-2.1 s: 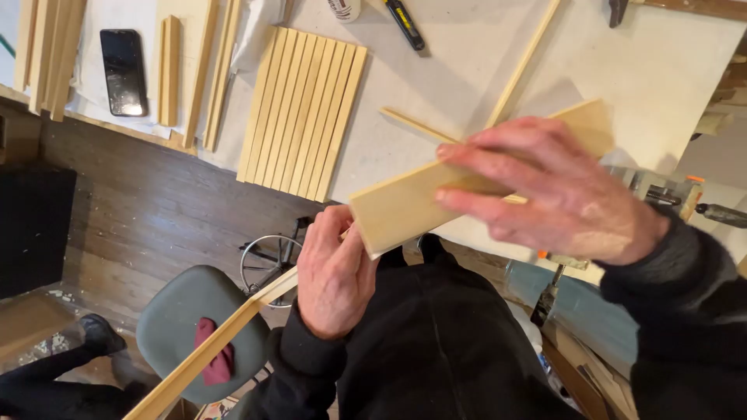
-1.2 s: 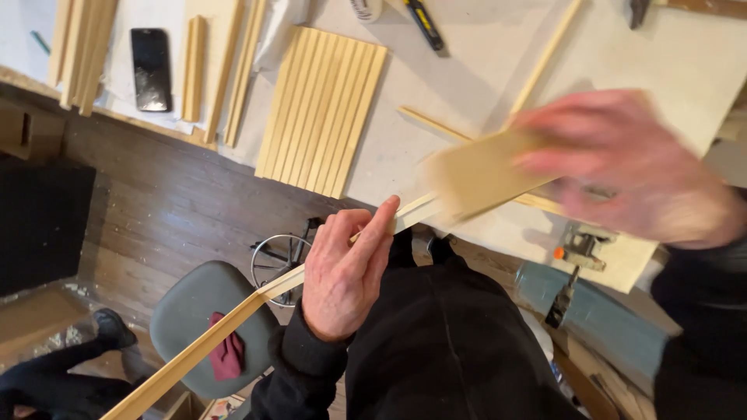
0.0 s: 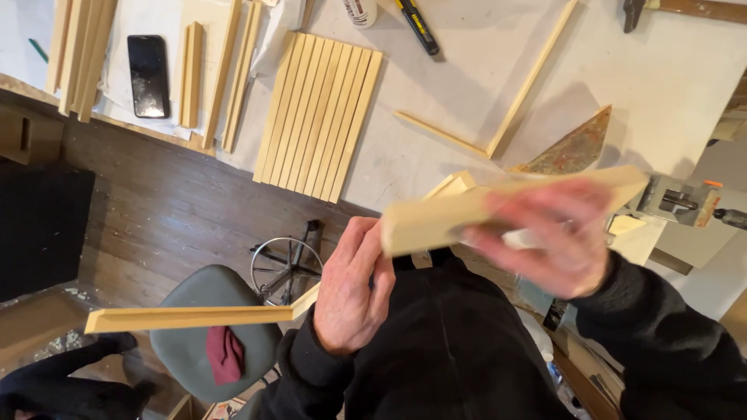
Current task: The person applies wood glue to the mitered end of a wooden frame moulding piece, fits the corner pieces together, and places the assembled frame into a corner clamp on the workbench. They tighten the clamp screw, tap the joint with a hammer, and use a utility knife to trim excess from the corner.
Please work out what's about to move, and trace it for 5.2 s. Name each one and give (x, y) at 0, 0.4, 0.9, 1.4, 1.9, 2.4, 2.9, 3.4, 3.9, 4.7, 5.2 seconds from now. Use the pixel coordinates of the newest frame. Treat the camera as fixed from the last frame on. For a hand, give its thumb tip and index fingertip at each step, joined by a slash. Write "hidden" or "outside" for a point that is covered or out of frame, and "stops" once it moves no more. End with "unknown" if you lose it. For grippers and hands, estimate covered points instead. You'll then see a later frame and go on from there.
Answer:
flat wooden sanding block: (508, 208) (547, 187) (505, 186) (522, 21) outside outside (475, 19) outside (504, 13) (473, 51) (473, 51)
white glue bottle with brown nozzle: (360, 12) (360, 12) (360, 12) (360, 12) (360, 12) (360, 12) (360, 12) (360, 12) (360, 12) (381, 11) (493, 35)
L-shaped wooden frame half: (292, 313) (293, 316) (278, 298) (250, 304) (215, 288) (209, 269) (211, 266) (221, 267) (228, 269) (210, 318) (221, 322)
left hand: (384, 263)/(395, 219) (383, 267)/(396, 215) (384, 251)/(393, 208) (336, 246)/(339, 208) (310, 240)/(307, 204) (309, 229)/(305, 197) (313, 228)/(310, 197) (321, 226)/(317, 195) (326, 227)/(321, 197) (297, 249)/(289, 223) (327, 255)/(316, 228)
right hand: (469, 241)/(468, 237) (498, 223)/(497, 224) (512, 208)/(494, 183) (526, 27)/outside (477, 17)/outside (479, 27)/outside (491, 49)/(488, 24) (477, 43)/(476, 15) (506, 29)/(528, 0) (412, 12)/(359, 6) (519, 35)/outside

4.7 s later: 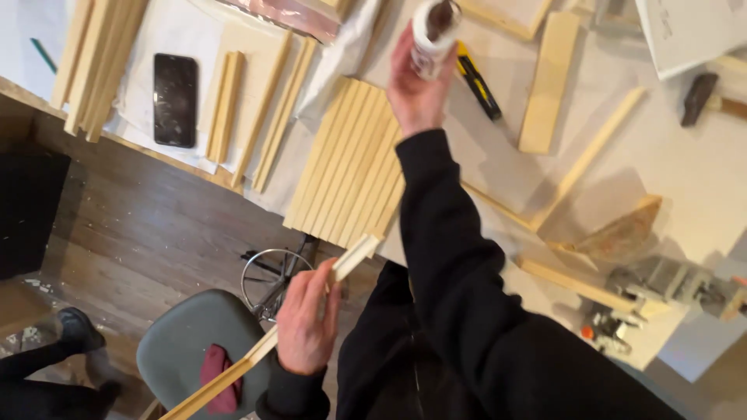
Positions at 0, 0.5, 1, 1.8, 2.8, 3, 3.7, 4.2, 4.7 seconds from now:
white glue bottle with brown nozzle: (432, 41) (617, 132) (708, 220) (699, 221) (692, 224) (689, 219) (599, 265) (566, 267) (571, 273)
L-shaped wooden frame half: (251, 360) (267, 370) (300, 383) (305, 387) (304, 385) (305, 384) (395, 292) (395, 277) (394, 275)
left hand: (336, 285)/(331, 259) (372, 296)/(367, 271) (424, 313)/(429, 287) (440, 317)/(447, 292) (442, 317)/(451, 293) (444, 318)/(453, 293) (541, 264)/(546, 241) (527, 273)/(532, 257) (530, 271)/(535, 256)
right hand: (458, 41)/(402, 27) (622, 118)/(620, 64) (743, 212)/(734, 126) outside/(745, 146) (727, 224)/outside (728, 226)/outside (667, 248)/(609, 178) (598, 245)/(637, 169) (594, 247)/(638, 167)

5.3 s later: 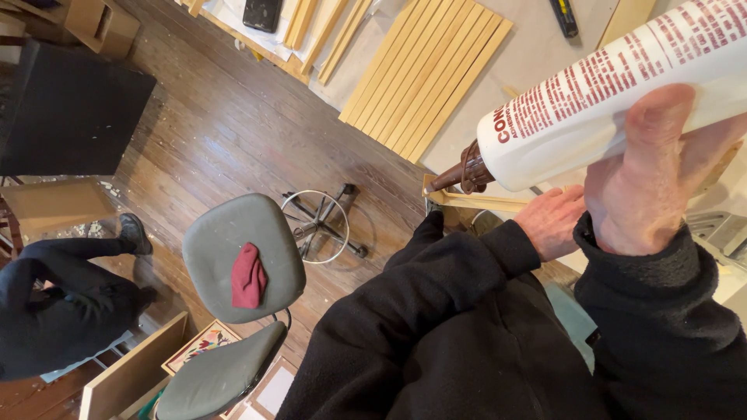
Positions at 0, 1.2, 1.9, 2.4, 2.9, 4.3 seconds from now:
white glue bottle with brown nozzle: (607, 103) outside outside hidden hidden outside
L-shaped wooden frame half: (441, 198) (416, 161) (432, 163) stops
L-shaped wooden frame half: (589, 144) (589, 144) (589, 144) (640, 144) (550, 197) (491, 215)
left hand: (586, 233)/(595, 218) (474, 97)/(483, 66) (618, 111)/(610, 79) (647, 132)/(690, 98) (596, 207)/(646, 185) (550, 219)/(605, 191)
right hand: (655, 118)/(706, 58) outside outside unknown

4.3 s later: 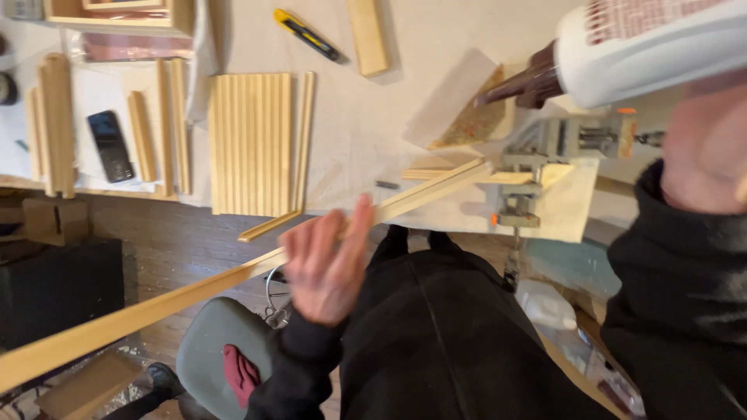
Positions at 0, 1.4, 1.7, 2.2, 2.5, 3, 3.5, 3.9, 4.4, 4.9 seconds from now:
white glue bottle with brown nozzle: (654, 49) (482, 57) (484, 52) (494, 36) (366, 12) outside (241, 1) stops
L-shaped wooden frame half: (251, 270) (391, 188) (394, 188) (398, 188) (285, 274) (131, 403) (144, 344) (165, 298) (196, 312) (201, 323)
left hand: (358, 230)/(367, 194) (487, 174)/(504, 137) (489, 175)/(506, 137) (490, 178)/(510, 139) (352, 254)/(345, 203) (154, 306)/(122, 283) (157, 273)/(122, 250) (202, 253)/(177, 227) (272, 276)/(257, 253) (291, 287)/(275, 269)
right hand: outside/(705, 37) (587, 56)/(529, 17) (591, 54)/(535, 14) (606, 49)/(559, 2) unknown

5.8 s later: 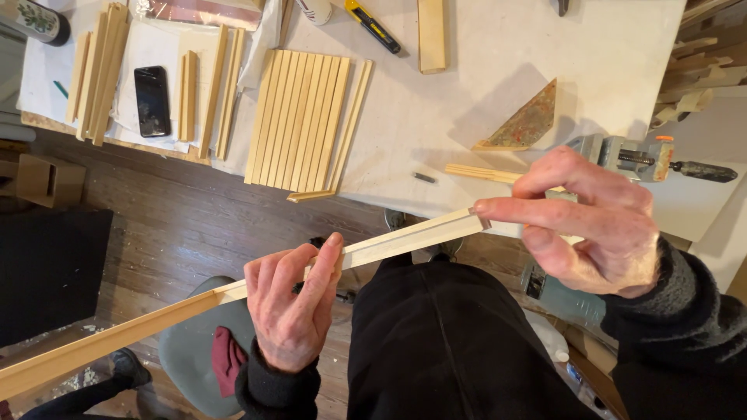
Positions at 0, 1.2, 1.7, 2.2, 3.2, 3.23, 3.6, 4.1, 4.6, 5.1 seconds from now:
L-shaped wooden frame half: (217, 296) (213, 292) (163, 239) (350, 225) (349, 233) (353, 234) (343, 230) stops
left hand: (336, 262)/(332, 237) (332, 257)/(329, 233) (266, 223)/(265, 179) (118, 136)/(167, 91) (437, 233)/(478, 196) (435, 234)/(475, 198) (422, 236)/(473, 211) (433, 238)/(474, 212) stops
right hand: (523, 227)/(497, 206) (554, 239)/(513, 218) (528, 117)/(517, 81) (489, 181)/(479, 85) (464, 230)/(496, 151) (481, 230)/(508, 159) (568, 223)/(554, 208) (561, 237)/(547, 234) (563, 221)/(547, 207) (564, 223)/(544, 213)

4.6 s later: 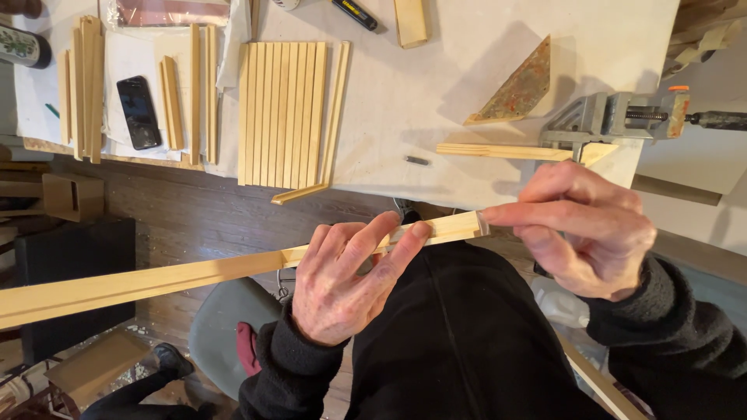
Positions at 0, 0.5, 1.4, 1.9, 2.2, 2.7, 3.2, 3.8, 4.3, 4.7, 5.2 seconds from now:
L-shaped wooden frame half: (284, 258) (284, 258) (282, 256) (281, 258) (281, 254) (282, 253) (284, 254) (286, 256) (289, 246) (440, 133) (599, 27)
left hand: (391, 250)/(423, 225) (390, 252)/(422, 226) (389, 252)/(425, 225) (393, 252)/(425, 228) (392, 251)/(426, 224) (394, 249)/(426, 224) (395, 252)/(425, 226) (395, 253)/(427, 229) (396, 254)/(433, 231) (504, 237)/(543, 225) (334, 123)/(300, 103)
right hand: (523, 221)/(504, 207) (525, 223)/(503, 212) (546, 238)/(517, 230) (551, 229)/(522, 214) (538, 239)/(510, 223) (537, 235)/(510, 221) (550, 237)/(520, 220) (537, 225)/(511, 197) (545, 181)/(515, 153) (466, 150)/(461, 94) (598, 40)/outside

